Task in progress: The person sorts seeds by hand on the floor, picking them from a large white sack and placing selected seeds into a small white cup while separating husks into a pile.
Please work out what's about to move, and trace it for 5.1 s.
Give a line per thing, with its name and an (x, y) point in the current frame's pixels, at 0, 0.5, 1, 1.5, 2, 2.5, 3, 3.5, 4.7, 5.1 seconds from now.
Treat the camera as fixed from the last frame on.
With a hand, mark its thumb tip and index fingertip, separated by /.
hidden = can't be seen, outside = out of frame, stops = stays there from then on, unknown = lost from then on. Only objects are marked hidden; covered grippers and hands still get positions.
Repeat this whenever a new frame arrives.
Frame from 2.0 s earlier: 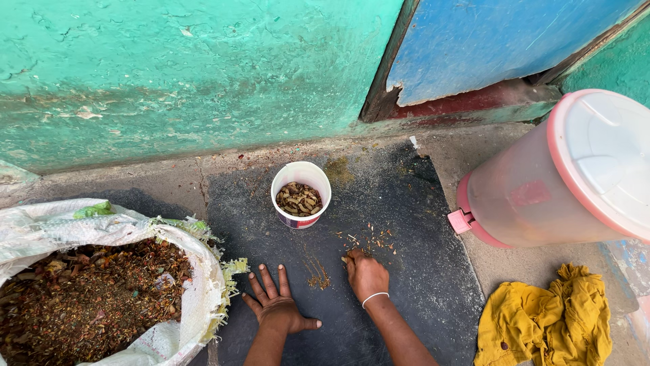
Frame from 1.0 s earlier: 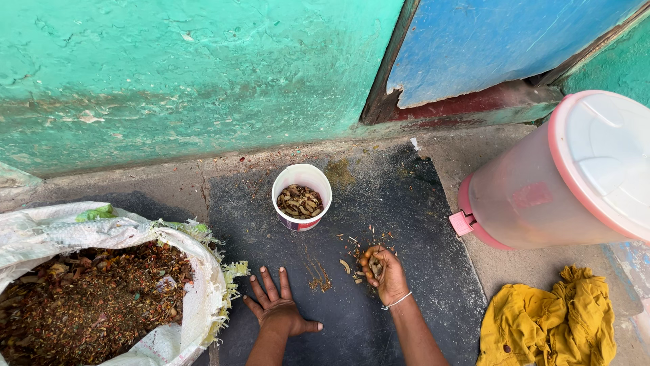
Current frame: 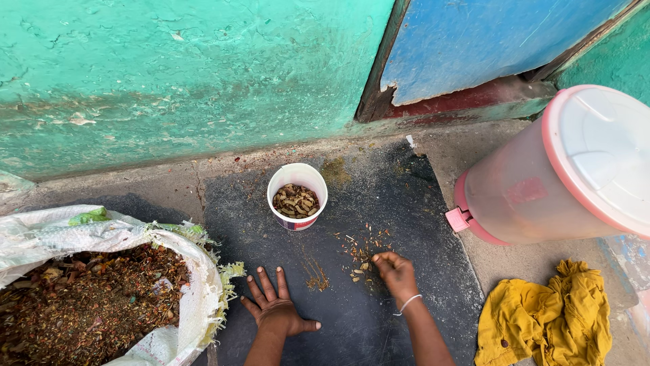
handful of tan seed pods: (380, 261) (386, 267) (370, 261) (368, 260) (394, 265) (378, 266) (373, 261) (393, 271) hidden hidden
right hand: (375, 257)/(375, 258) (377, 255)/(379, 257) (365, 262)/(368, 256) (363, 264)/(364, 255) (391, 248)/(386, 249) (364, 267)/(369, 268) (361, 260)/(363, 259) (385, 258)/(387, 260) (355, 280)/(359, 274) (348, 231)/(352, 228)

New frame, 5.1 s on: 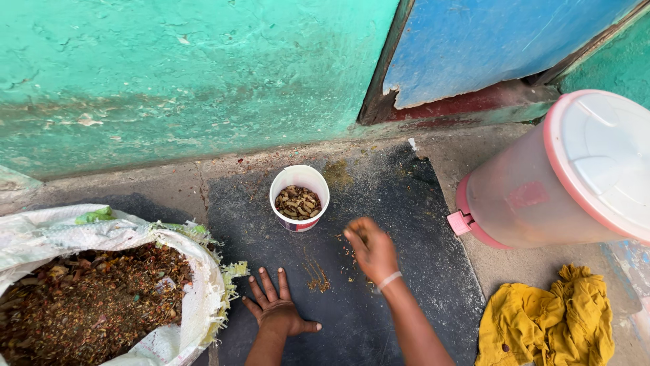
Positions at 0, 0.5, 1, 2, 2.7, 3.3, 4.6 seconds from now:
small white scrap: (412, 143) (412, 143) (412, 143) (412, 143) (412, 143) (397, 148) (593, 228)
small pile of seeds and husks: (364, 249) (364, 249) (364, 249) (323, 269) stops
left hand: (319, 330)/(276, 270) (320, 331)/(276, 271) (321, 330)/(276, 272) (321, 330)/(281, 276) (303, 308)/(274, 247) (284, 284)/(273, 255) (449, 290)/(435, 252)
right hand: (347, 234)/(351, 232) (341, 201)/(346, 191) (379, 253)/(404, 230) (322, 297)/(345, 265) (380, 203)/(387, 182) (401, 159)/(398, 153) (598, 239)/(592, 204)

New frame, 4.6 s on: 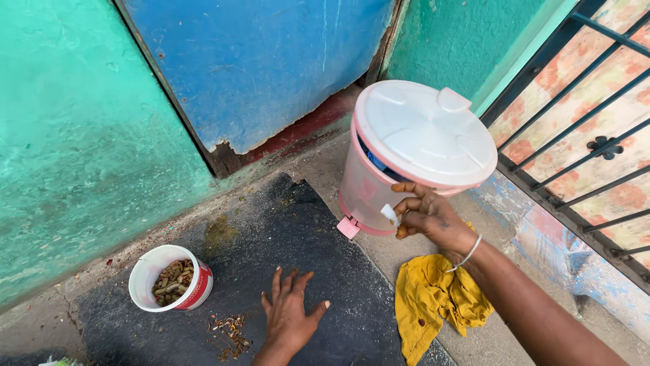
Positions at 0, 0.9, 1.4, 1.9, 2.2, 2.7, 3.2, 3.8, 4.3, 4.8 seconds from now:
small white plastic cup: (171, 279) (171, 279) (171, 279) (171, 279) (171, 279) (171, 279) (171, 279) (171, 279) (246, 225) (316, 206)
left hand: (325, 307)/(308, 276) outside outside outside outside outside/(186, 354) outside/(175, 355) outside/(161, 363) outside/(166, 359) outside/(160, 362)
right hand: (400, 219)/(394, 189) (279, 304)/(264, 274) outside outside outside outside outside (188, 353)/(198, 308) (248, 254)/(260, 242) (284, 261)/(300, 247)

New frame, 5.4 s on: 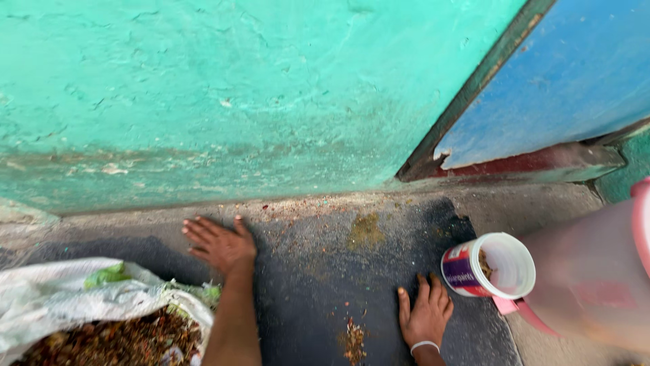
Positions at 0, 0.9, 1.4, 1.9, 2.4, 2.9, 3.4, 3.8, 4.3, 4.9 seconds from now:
left hand: (237, 216)/(194, 217) (305, 227)/(288, 204) (336, 238)/(323, 208) (345, 236)/(330, 204) (351, 257)/(353, 221) (356, 261)/(363, 220) (362, 294)/(376, 251) (383, 306)/(395, 267) (302, 230)/(272, 209) (342, 266)/(318, 236)

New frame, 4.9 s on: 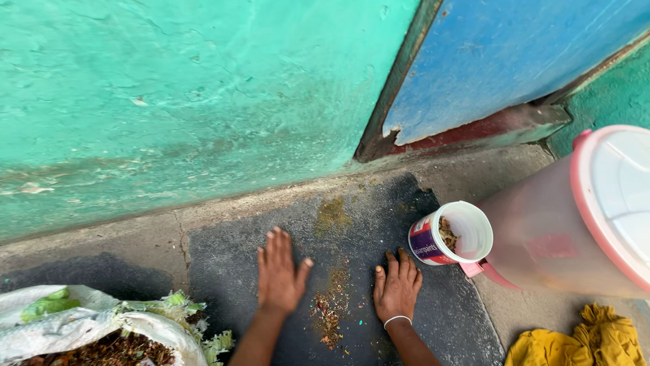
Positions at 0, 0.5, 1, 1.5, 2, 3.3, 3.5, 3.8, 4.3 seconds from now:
small pile of seeds and husks: (329, 313) (333, 347) (324, 311) (321, 352) stops
left hand: (310, 256)/(284, 229) (369, 320)/(362, 274) outside/(252, 325) outside/(253, 335) outside/(249, 330) outside/(254, 326) outside/(254, 327) stops
right hand: (379, 267)/(390, 253) (370, 280)/(388, 256) (396, 341)/(420, 320) (423, 349)/(358, 320) outside (429, 331)/(352, 306) (431, 329)/(364, 317) (395, 321)/(385, 355) (325, 362)/(364, 333)

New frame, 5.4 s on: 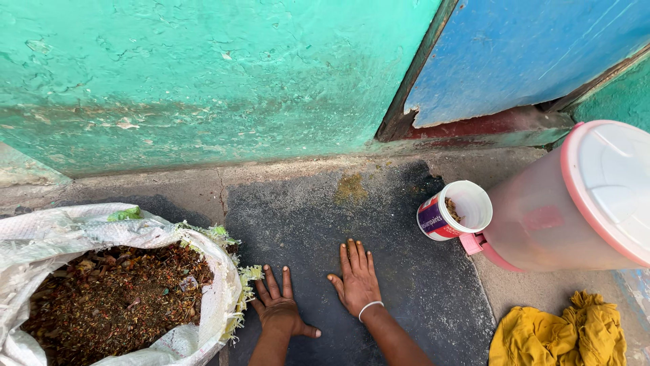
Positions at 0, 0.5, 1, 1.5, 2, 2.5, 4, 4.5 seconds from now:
left hand: (319, 337)/(281, 267) (319, 335)/(280, 266) (314, 335)/(276, 265) (302, 314)/(278, 269) (318, 338)/(279, 268) stops
right hand: (328, 274)/(344, 243) (355, 278)/(345, 267) (349, 260)/(341, 254) (183, 300)/(183, 282) (343, 307)/(376, 285) (314, 329)/(324, 286) (358, 278)/(350, 268) (356, 263)/(349, 256)

